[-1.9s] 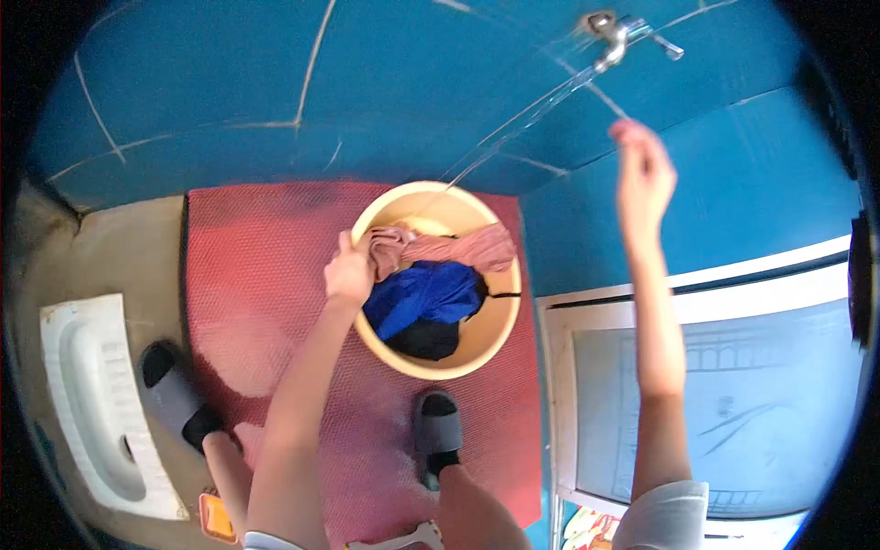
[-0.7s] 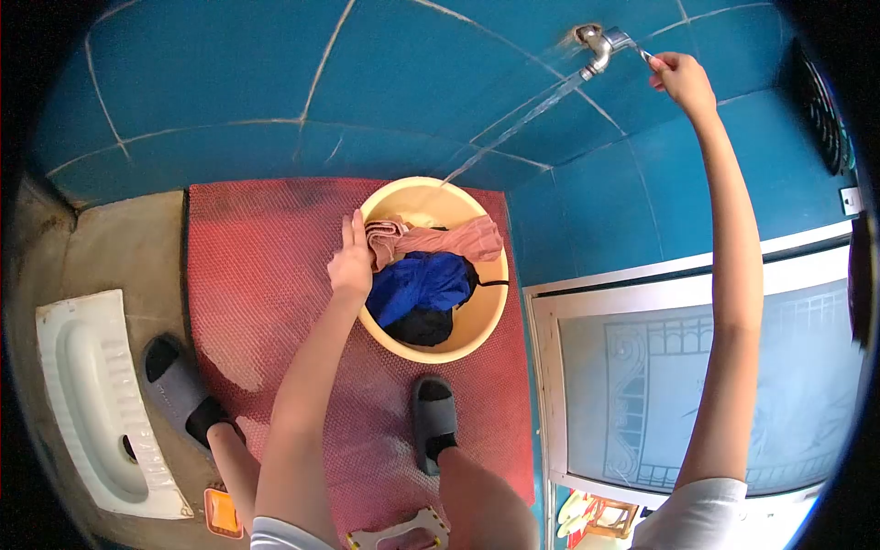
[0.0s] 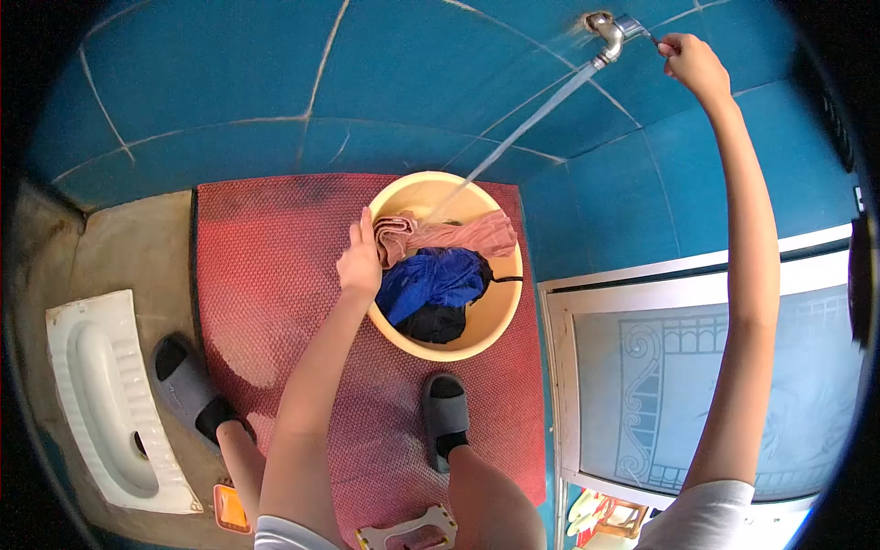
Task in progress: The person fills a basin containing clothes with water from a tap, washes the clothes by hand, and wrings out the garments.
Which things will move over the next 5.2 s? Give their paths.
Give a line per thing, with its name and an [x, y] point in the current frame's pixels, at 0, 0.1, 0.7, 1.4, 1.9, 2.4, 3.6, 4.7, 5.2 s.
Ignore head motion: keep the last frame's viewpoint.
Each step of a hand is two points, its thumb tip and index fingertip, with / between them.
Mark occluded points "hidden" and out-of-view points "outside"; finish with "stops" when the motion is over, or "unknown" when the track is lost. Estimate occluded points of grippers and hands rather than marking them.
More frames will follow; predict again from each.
left hand: [369, 250]/[360, 213] [368, 251]/[358, 222] [366, 263]/[350, 233] [410, 297]/[407, 276] [412, 304]/[396, 292] stops
right hand: [665, 46]/[664, 46] [664, 47]/[664, 48] [656, 66]/[675, 37] [454, 337]/[462, 311] [455, 339]/[449, 331] stops

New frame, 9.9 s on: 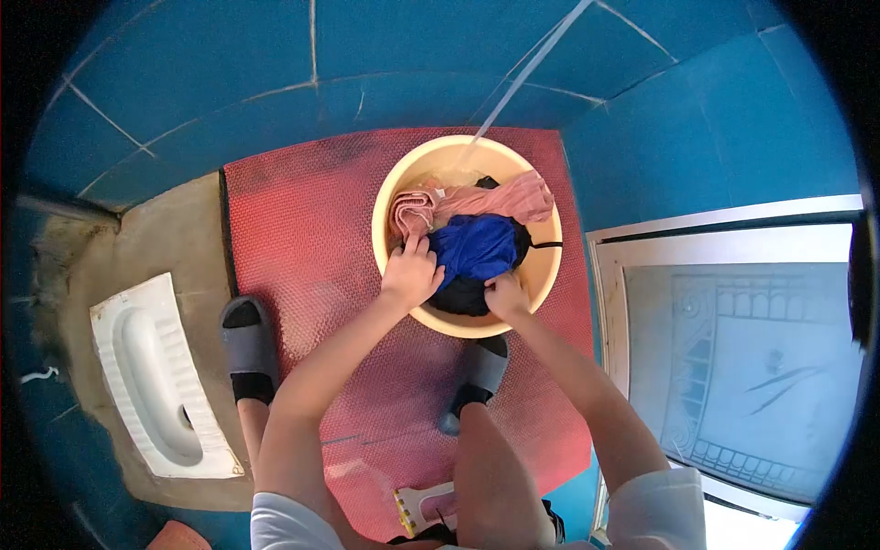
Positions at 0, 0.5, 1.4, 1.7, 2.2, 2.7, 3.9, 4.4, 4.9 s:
right hand: [488, 292]/[490, 283] [500, 285]/[497, 266] [491, 282]/[486, 270] [487, 276]/[484, 268] [482, 244]/[479, 224] unknown

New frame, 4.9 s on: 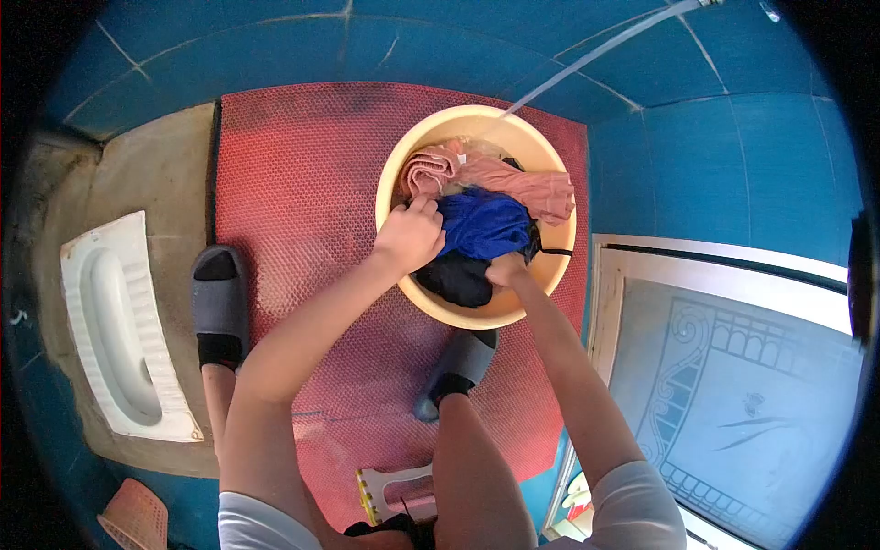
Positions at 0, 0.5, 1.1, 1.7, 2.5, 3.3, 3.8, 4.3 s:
right hand: [490, 270]/[488, 263] [487, 273]/[492, 270] [486, 264]/[488, 244] [482, 271]/[486, 246] [476, 267]/[486, 235] [487, 274]/[490, 248] [488, 280]/[492, 260] [482, 272]/[491, 261]

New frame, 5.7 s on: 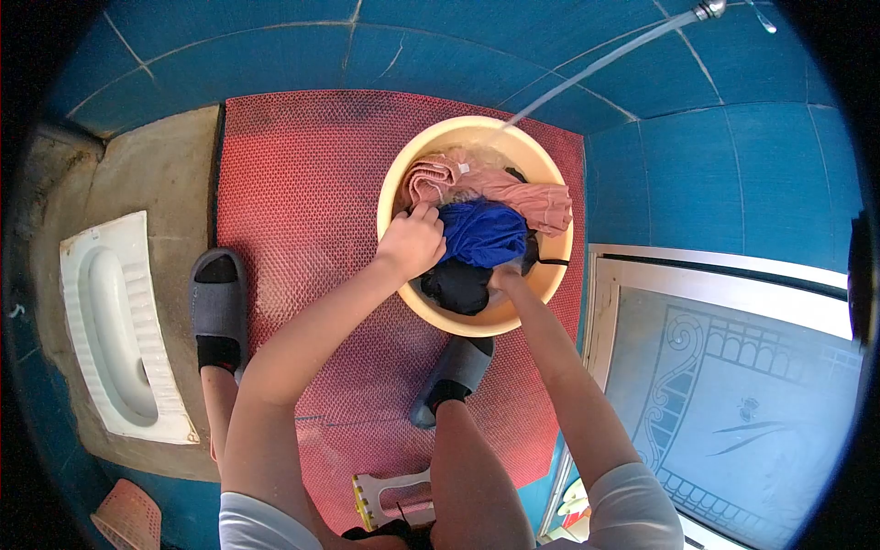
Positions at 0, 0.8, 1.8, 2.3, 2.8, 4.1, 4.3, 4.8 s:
yellow plastic basin: [474, 225] [474, 226] [474, 226] [475, 226] [475, 225] [482, 227] [480, 225] [457, 241]
left hand: [441, 242]/[429, 234] [442, 239]/[430, 229] [441, 240]/[429, 230] [442, 240]/[429, 231] [444, 244]/[449, 212] [445, 251]/[438, 216] [446, 252]/[433, 216] [424, 311]/[403, 257]
right hand: [485, 281]/[490, 272] [484, 276]/[490, 265] [488, 278]/[495, 264] [489, 278]/[496, 263] [489, 281]/[495, 269] [649, 151]/[662, 104] [551, 263]/[577, 240] [525, 273]/[555, 256]

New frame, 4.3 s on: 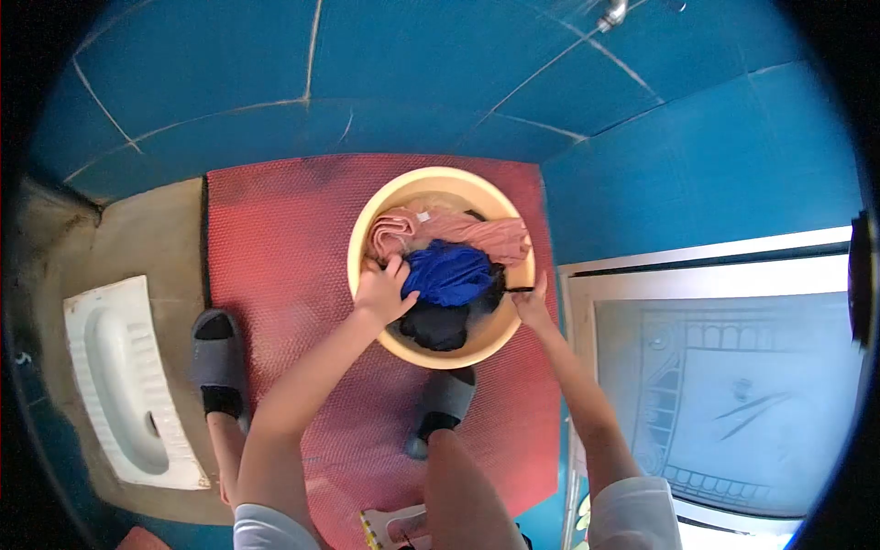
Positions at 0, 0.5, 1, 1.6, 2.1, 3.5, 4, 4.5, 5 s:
yellow plastic basin: [441, 267] [419, 283] [372, 353] [369, 400] stops
blue garment: [448, 272] [448, 272] [448, 272] [392, 440] [428, 488] [394, 491] [404, 493] [399, 462] [363, 404]
pink garment: [448, 228] [448, 228] [448, 228] [448, 228] [448, 228] [448, 228] [448, 228] [448, 228] [327, 355]
left hand: [414, 295]/[400, 264] [401, 350]/[377, 304] [383, 416]/[344, 389] [377, 452]/[362, 436] [438, 516]/[435, 487] [343, 434]/[354, 432] [335, 467]/[332, 454] [382, 448]/[367, 424] [360, 397]/[340, 372]
right hand: [518, 290]/[541, 265] [493, 304]/[520, 283] [463, 342]/[476, 317] [611, 424]/[609, 388] [449, 406]/[399, 409] [372, 504]/[384, 493] [425, 488]/[429, 475] [400, 460]/[397, 410] [346, 393]/[343, 367]

